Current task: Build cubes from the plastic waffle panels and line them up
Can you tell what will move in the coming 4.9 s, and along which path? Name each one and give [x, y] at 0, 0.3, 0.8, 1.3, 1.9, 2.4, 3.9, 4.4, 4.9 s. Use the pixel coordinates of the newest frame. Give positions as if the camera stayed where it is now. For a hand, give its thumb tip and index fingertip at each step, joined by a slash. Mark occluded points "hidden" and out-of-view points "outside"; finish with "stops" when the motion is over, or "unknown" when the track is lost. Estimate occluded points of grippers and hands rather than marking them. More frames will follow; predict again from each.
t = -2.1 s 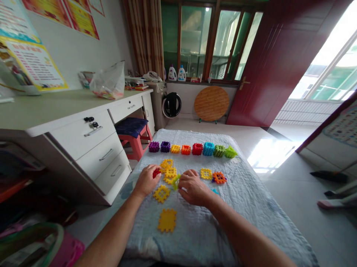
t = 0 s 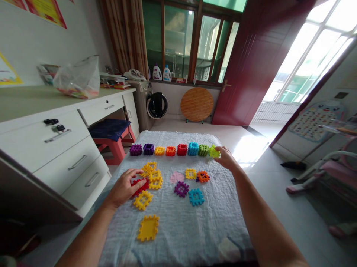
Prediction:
lime green waffle panel: [215, 153] [212, 167] [212, 167] [211, 166] [216, 147] stops
orange waffle panel: [203, 176] [203, 176] [203, 176] [203, 176] [203, 176] [203, 176] [195, 170] stops
left hand: [146, 180]/[144, 174] [146, 180]/[144, 174] [145, 180]/[144, 174] [145, 180]/[143, 174] [145, 180]/[143, 173] [145, 180]/[143, 173] [142, 181]/[142, 179] [143, 184]/[143, 177] [143, 190]/[141, 178]
right hand: [215, 159]/[214, 150] [215, 157]/[215, 153] [218, 153]/[216, 148] [212, 174]/[210, 163] [218, 151]/[215, 145] [219, 151]/[215, 145] [192, 173]/[192, 167] [192, 175]/[191, 168] [194, 174]/[194, 164]

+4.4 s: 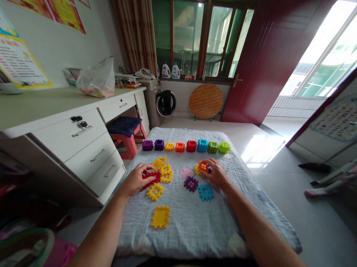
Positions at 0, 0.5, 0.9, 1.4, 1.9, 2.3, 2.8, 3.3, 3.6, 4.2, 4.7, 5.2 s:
red waffle panels: [151, 177] [151, 176] [153, 175] [153, 176] [154, 176] [155, 176] [175, 151] [192, 140] stops
orange waffle panel: [204, 167] [203, 166] [204, 167] [203, 167] [203, 167] [202, 167] [203, 166] [203, 166] [203, 166] [203, 166] [197, 168] [176, 143]
left hand: [155, 176]/[154, 170] [155, 182]/[153, 171] [156, 180]/[157, 168] [151, 183]/[156, 170] [152, 183]/[155, 170] [151, 183]/[158, 168] [173, 158]/[177, 148] [189, 145]/[192, 138] [190, 146]/[194, 139] [191, 148]/[195, 139] [199, 174]/[198, 166] [175, 148]/[177, 141]
right hand: [201, 171]/[200, 164] [203, 170]/[203, 160] [204, 170]/[204, 161] [205, 170]/[204, 162] [205, 170]/[204, 163] [205, 170]/[204, 163] [207, 171]/[205, 163] [208, 170]/[206, 163] [208, 170]/[206, 162] [206, 172]/[206, 161] [203, 172]/[200, 159] [209, 168]/[208, 157]

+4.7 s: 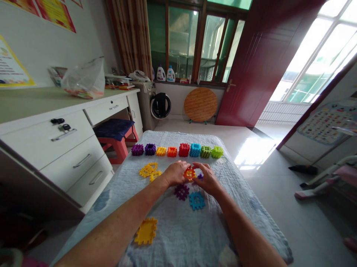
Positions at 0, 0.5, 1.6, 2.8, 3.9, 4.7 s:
orange waffle panel: [190, 174] [168, 148] [172, 149] stops
purple waffle panel: [181, 191] [181, 191] [181, 191] [181, 191] [154, 164] [138, 146]
left hand: [191, 181]/[190, 172] [167, 153]/[169, 145] [163, 165]/[167, 157] [152, 177]/[153, 168] [152, 171]/[157, 160] [136, 150]/[139, 144]
right hand: [195, 178]/[193, 165] [201, 173]/[201, 162] [206, 175]/[203, 172] [194, 172]/[194, 162] [206, 170]/[203, 166] [205, 171]/[203, 167]

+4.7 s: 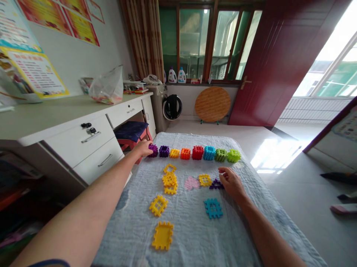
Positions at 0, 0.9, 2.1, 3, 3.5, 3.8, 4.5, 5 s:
blue waffle panel: [213, 208] [212, 207] [222, 162] [210, 149] stops
solid yellow waffle panel: [163, 236] [163, 235] [167, 191] [163, 190] [160, 180] [163, 185] [159, 193] [158, 197]
yellow open-frame waffle panel: [158, 205] [158, 205] [166, 199] [175, 189] [179, 184] [190, 194] stops
yellow window waffle panel: [170, 180] [170, 180] [170, 180] [170, 180] [170, 180] [177, 183] [192, 188] [192, 191]
left hand: [151, 152]/[153, 146] [160, 260]/[174, 206] [174, 190]/[172, 177] [169, 199]/[168, 186] [160, 183]/[165, 179] [160, 193]/[169, 183] [162, 204]/[163, 183] [163, 181]/[164, 179]
right hand: [221, 176]/[218, 172] [212, 219]/[207, 200] [220, 167]/[219, 156] [192, 172]/[191, 165] [185, 186]/[183, 182] [190, 201]/[191, 194] [194, 195]/[189, 180] [195, 187]/[194, 178]

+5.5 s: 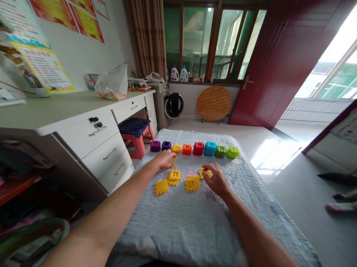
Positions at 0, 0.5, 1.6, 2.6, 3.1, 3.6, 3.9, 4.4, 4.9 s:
solid yellow waffle panel: [161, 187] [161, 187] [162, 186] [178, 147] [178, 147] hidden hidden hidden hidden
yellow thin-frame waffle panel: [172, 161] [166, 167] [162, 183] [178, 145] stops
left hand: [169, 164]/[175, 160] [161, 171]/[168, 166] [162, 194]/[165, 181] [175, 152]/[179, 145] [175, 152]/[179, 146] [176, 165]/[181, 159] [173, 183]/[178, 173] [171, 187]/[177, 172] [171, 176]/[175, 168]

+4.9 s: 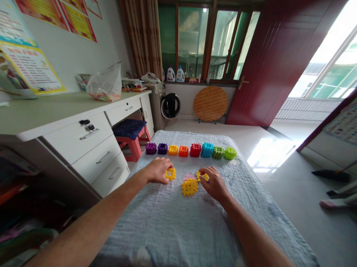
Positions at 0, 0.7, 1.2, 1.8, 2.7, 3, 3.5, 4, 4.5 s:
yellow open-frame waffle panel: [190, 190] [190, 190] [190, 190] [191, 189] [191, 188] [192, 188] [187, 180] [181, 183] [180, 183]
yellow window waffle panel: [190, 186] [190, 186] [190, 186] [192, 185] [179, 181] [179, 182] [180, 184] stops
pair of yellow waffle panels: [170, 174] [174, 146] stops
left hand: [168, 180]/[172, 171] [171, 152]/[175, 144] [171, 152]/[176, 141] [189, 199]/[195, 181] [182, 191]/[182, 178] [182, 191]/[181, 178] [182, 197]/[184, 173] [183, 192]/[184, 179] [182, 191]/[182, 180]
right hand: [202, 177]/[198, 174] [202, 177]/[199, 175] [203, 177]/[200, 174] [209, 175]/[204, 170] [194, 183]/[196, 192] [190, 194]/[190, 182] [187, 188]/[187, 175] [190, 183]/[187, 171] [211, 170]/[209, 164]

